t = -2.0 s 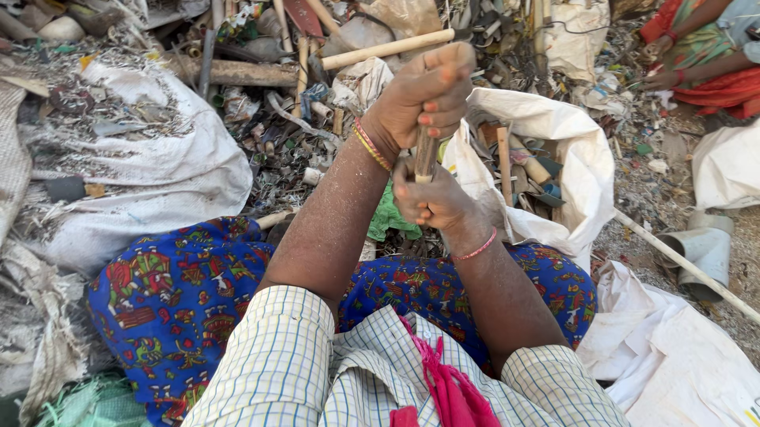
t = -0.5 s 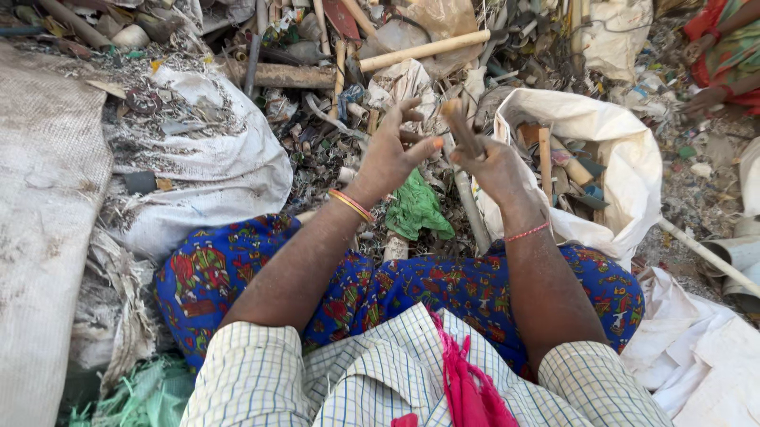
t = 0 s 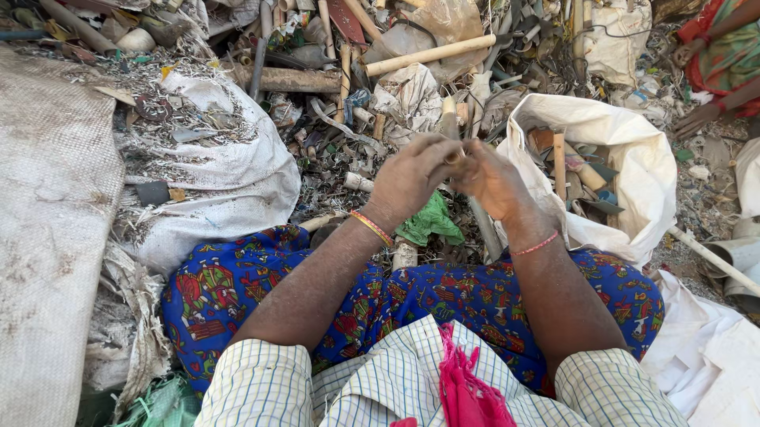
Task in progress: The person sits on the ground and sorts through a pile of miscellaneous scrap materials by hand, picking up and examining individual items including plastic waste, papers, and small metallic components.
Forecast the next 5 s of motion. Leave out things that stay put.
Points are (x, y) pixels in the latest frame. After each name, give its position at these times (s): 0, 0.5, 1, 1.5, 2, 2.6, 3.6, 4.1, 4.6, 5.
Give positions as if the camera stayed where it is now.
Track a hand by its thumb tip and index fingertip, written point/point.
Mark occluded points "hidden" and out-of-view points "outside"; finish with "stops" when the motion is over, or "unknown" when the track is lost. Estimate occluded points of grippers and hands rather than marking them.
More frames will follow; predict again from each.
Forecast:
brown and cream pipe piece: (452, 147) (471, 144) (470, 116) hidden hidden hidden hidden hidden hidden hidden
crumpled green plastic bag: (430, 219) (430, 219) (430, 219) (430, 219) (430, 219) (427, 194) (472, 158) (473, 165) stops
open white sack with yellow and green stripes: (588, 176) (588, 176) (588, 176) (592, 177) (569, 174) (586, 180) stops
left hand: (454, 171)/(458, 144) (470, 197)/(449, 191) (463, 205)/(454, 193) (446, 220)/(444, 199) (393, 199)/(381, 191) (428, 222)/(431, 201) (445, 219)/(452, 203) (431, 201)/(430, 202) (430, 203)/(417, 172) (425, 205)/(425, 195)
right hand: (478, 144)/(461, 150) (474, 148)/(466, 150) (477, 156)/(479, 136) (575, 167)/(585, 166) (591, 138)/(597, 138) (438, 191)/(439, 175) (490, 158)/(503, 126) (489, 171)/(491, 140) (486, 171)/(488, 142) (485, 176)/(486, 148)

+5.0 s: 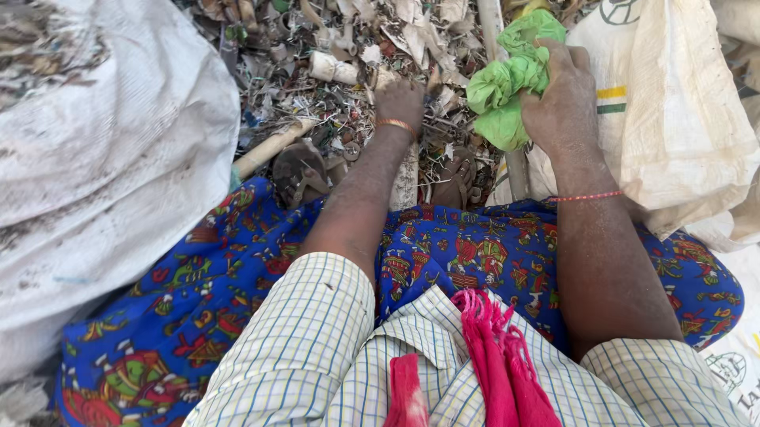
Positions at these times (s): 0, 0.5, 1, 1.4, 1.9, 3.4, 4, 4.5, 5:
crumpled green plastic bag: (508, 81) (495, 83) (480, 114) (435, 153) (457, 123) (351, 102) (345, 114) (344, 126) (356, 122)
clump of paper and plastic scraps: hidden hidden hidden hidden hidden hidden (412, 85) (442, 99) (572, 117)
left hand: (412, 106)/(413, 90) (376, 100)/(381, 89) (364, 117)/(363, 110) (407, 76)/(373, 59) (439, 153)/(425, 108) (370, 135)/(331, 86) (358, 131)/(306, 95) (360, 135)/(310, 107) (369, 141)/(328, 117)
right hand: (527, 98)/(540, 44) (518, 92)/(526, 37) (509, 110)/(519, 54) (422, 135)/(419, 126) (440, 108)/(418, 100) (406, 144)/(396, 98) (420, 97)/(421, 83) (485, 103)/(485, 84) (700, 85)/(736, 57)

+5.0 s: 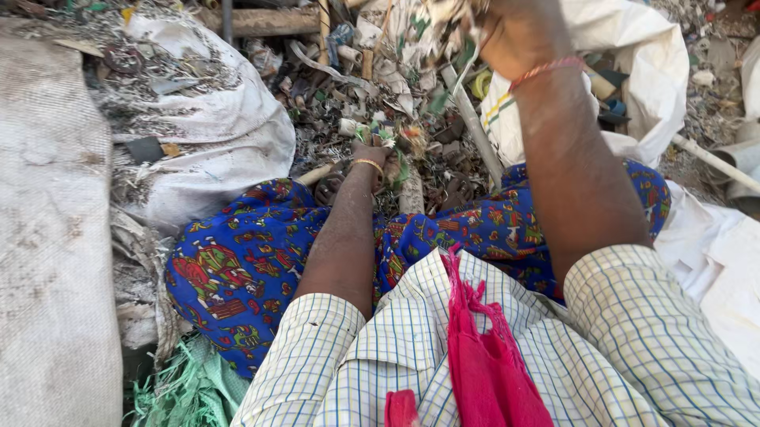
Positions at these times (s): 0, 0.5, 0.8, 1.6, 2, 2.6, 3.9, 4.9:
crumpled green plastic bag: (376, 133) (373, 112) (385, 105) (379, 101) (379, 117) (375, 119) (415, 115) hidden
clump of paper and plastic scraps: (445, 26) (401, 136) (413, 117) hidden hidden hidden hidden hidden
left hand: (389, 151)/(361, 144) (388, 135)/(377, 123) (402, 123)/(385, 110) (396, 116)/(371, 101) (397, 137)/(371, 112) (399, 137)/(375, 113) (423, 114)/(427, 133) (338, 106)/(342, 104)
right hand: outside (411, 123)/(408, 114) (409, 127)/(409, 119) (423, 112)/(424, 108) (418, 166)/(420, 148) (436, 200)/(431, 170) (410, 153)/(430, 122) unknown

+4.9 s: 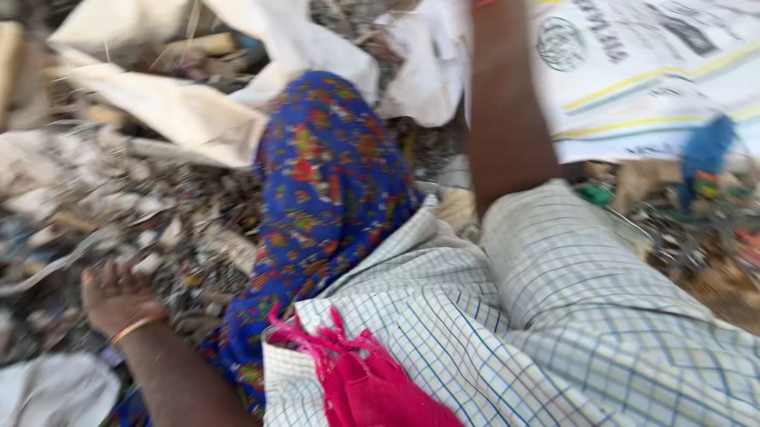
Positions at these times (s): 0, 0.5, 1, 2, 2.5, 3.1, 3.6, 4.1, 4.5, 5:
small grey ribbed component: hidden hidden hidden hidden hidden hidden hidden hidden (136, 221) (152, 217)
left hand: (84, 281)/(95, 268) (118, 268)/(127, 255) (145, 224)/(149, 227) (172, 233)/(168, 242) (154, 222)/(146, 220) (156, 224)/(154, 231) (160, 225)/(156, 232) (158, 226)/(154, 233) (137, 222)/(143, 232) (131, 225)/(145, 231)

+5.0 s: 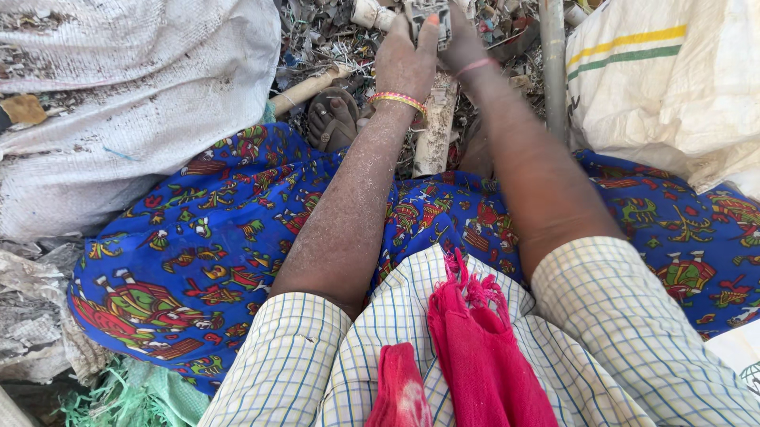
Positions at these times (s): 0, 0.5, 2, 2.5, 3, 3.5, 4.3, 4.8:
small grey ribbed component: (426, 19) (415, 21) hidden hidden (500, 12) (496, 6) (487, 7) (478, 2)
short white tube: hidden (459, 45) outside (440, 1) (451, 21) outside (446, 8) (433, 9)
left hand: (429, 20)/(415, 31) (415, 24)/(411, 38) (449, 13)/outside (459, 30)/(475, 15) (484, 33)/(467, 16) (476, 24)/(456, 3) (470, 25)/(467, 20) (464, 19)/(445, 5)
right hand: (437, 32)/(442, 14) (473, 40)/(473, 35) outside (561, 23)/outside (541, 6)/outside (514, 30)/outside (506, 29)/outside (496, 29)/outside

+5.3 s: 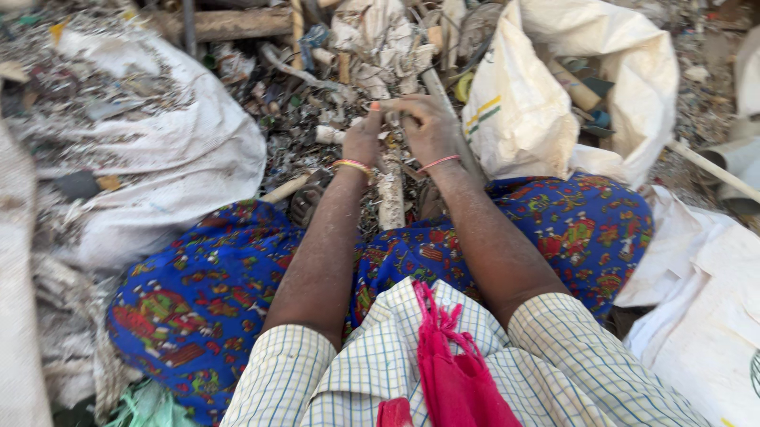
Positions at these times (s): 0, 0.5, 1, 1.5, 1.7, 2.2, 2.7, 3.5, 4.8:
small grey ribbed component: (387, 111) (397, 118) (394, 120) (396, 114) (396, 116) (392, 115) (391, 115) (383, 118) (365, 95)
short white tube: (359, 123) (365, 123) (363, 125) (368, 125) (367, 125) (363, 123) (363, 122) (362, 122) (447, 62)
left hand: (377, 112)/(383, 128) (395, 134)/(387, 132) (396, 139)/(377, 144) (395, 132)/(372, 132) (396, 132)/(372, 135) (398, 134)/(376, 128) (393, 129)/(382, 124) (387, 130)/(372, 127) (354, 107)/(362, 105)
right hand: (404, 117)/(400, 104) (399, 122)/(401, 112) (399, 129)/(399, 107) (395, 123)/(405, 105) (395, 123)/(405, 106) (400, 121)/(400, 103) (400, 119)/(406, 96) (388, 123)/(394, 106) (435, 84)/(460, 57)

